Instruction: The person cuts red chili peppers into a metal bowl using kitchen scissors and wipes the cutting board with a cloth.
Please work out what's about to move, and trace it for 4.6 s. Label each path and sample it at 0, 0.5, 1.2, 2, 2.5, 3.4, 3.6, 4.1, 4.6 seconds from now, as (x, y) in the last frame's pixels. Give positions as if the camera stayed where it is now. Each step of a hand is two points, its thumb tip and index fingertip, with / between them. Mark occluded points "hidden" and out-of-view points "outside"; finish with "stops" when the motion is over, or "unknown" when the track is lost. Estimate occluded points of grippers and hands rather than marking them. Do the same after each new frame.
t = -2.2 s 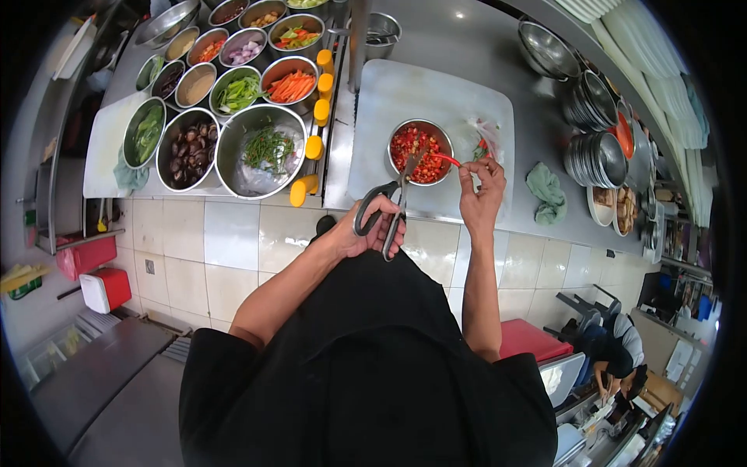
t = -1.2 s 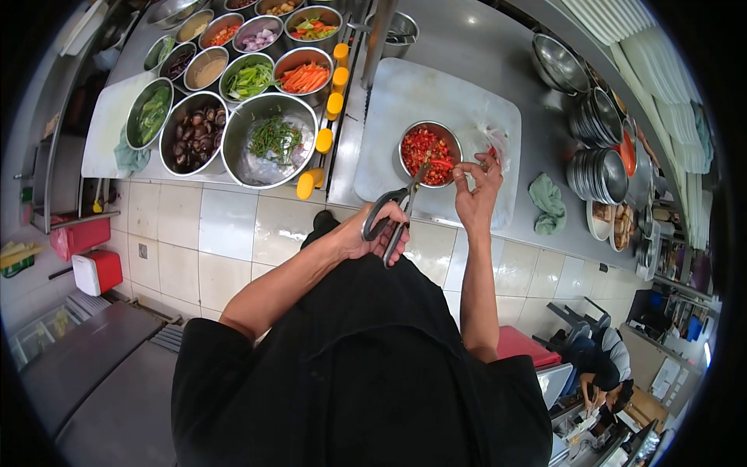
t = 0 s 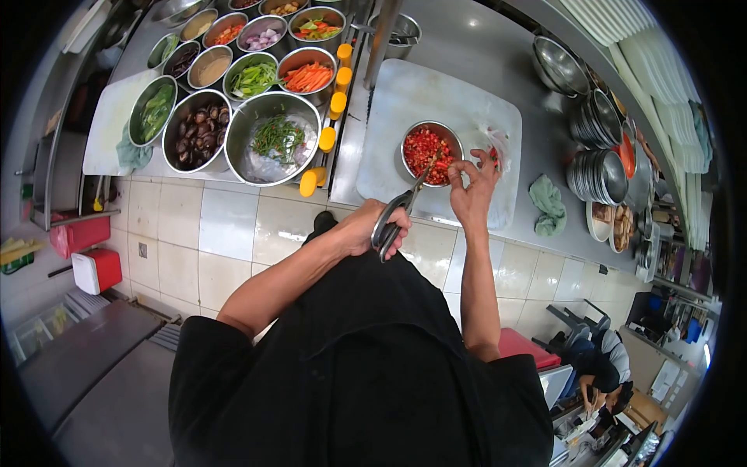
red chili pepper: hidden hidden hidden hidden hidden (497, 154) (497, 159) (475, 194) (474, 198)
right hand: (454, 172)/(455, 166) (452, 170)/(452, 166) (446, 169)/(445, 164) (438, 145)/(437, 143) (474, 126)/(479, 120) (496, 161)/(501, 167) (496, 167)/(499, 174) (486, 200)/(489, 193) (486, 208)/(488, 203)

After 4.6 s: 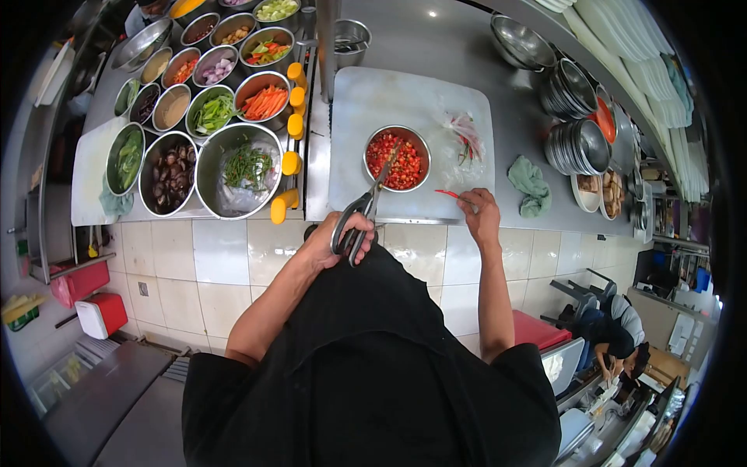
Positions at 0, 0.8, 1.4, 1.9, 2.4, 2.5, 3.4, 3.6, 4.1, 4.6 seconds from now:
red chili pepper: (449, 194) (414, 162) (406, 165) (407, 166) (407, 166) (409, 164) (407, 166) (406, 167) stops
right hand: (463, 202)/(464, 196) (435, 169)/(436, 165) (429, 170)/(429, 166) (428, 172)/(426, 165) (429, 170)/(426, 166) (429, 169)/(426, 164) (422, 168)/(420, 164) (417, 170)/(416, 164) stops

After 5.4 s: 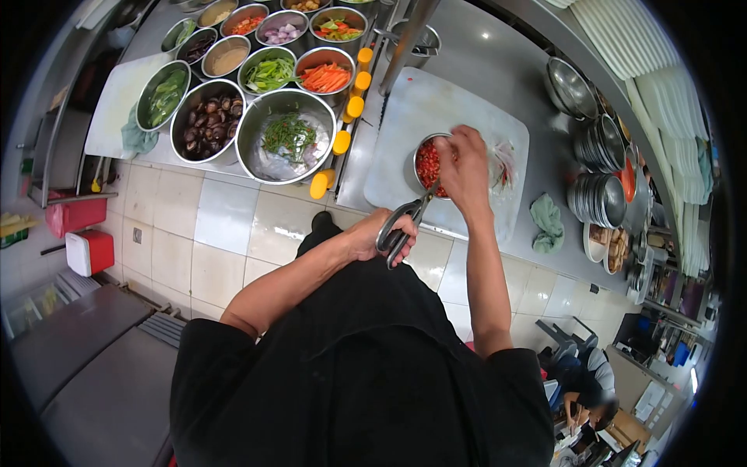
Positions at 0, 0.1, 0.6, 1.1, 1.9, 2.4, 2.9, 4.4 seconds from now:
kitchen scissors with dark handles: (420, 207) (417, 208) (406, 208) (404, 210) (418, 206) (418, 195) stops
red chili pepper: hidden hidden hidden hidden hidden hidden (499, 166) (467, 181)
left hand: (415, 227)/(412, 241) (415, 227)/(412, 240) (408, 229)/(404, 240) (409, 230)/(404, 240) (414, 228)/(409, 240) (411, 217)/(408, 227) (410, 215)/(407, 226) (409, 211)/(414, 235)
right hand: (440, 143)/(444, 144) (373, 118)/(381, 114) (418, 84)/(416, 74) (417, 81)/(409, 72) (406, 97)/(413, 75) (494, 176)/(504, 168) (498, 173)/(502, 165) (485, 194)/(486, 190)

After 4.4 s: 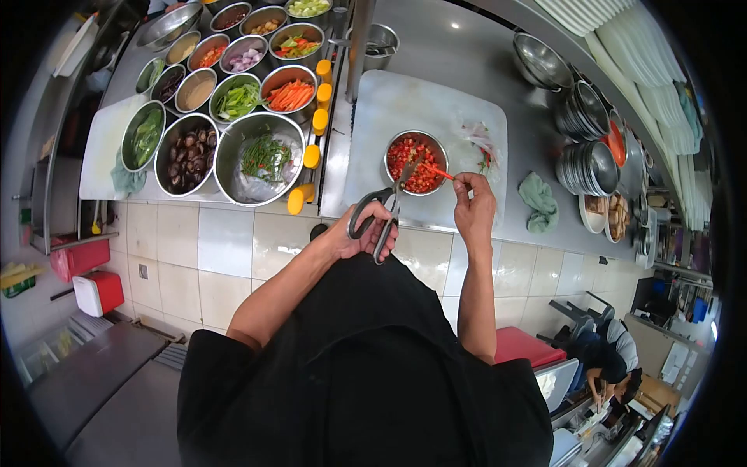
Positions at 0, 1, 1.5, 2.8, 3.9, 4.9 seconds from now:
red chili pepper: (441, 173) (432, 169) (430, 169) (426, 174) (423, 173) hidden
left hand: (385, 212)/(394, 235) (389, 217)/(392, 240) (393, 219)/(398, 238) (395, 224)/(395, 240) (400, 222)/(398, 237) (384, 218)/(387, 234)
right hand: (461, 183)/(461, 179) (453, 174)/(453, 170) (449, 172)/(449, 169) (438, 177)/(436, 172) (433, 174)/(434, 171) (491, 172)/(493, 165)

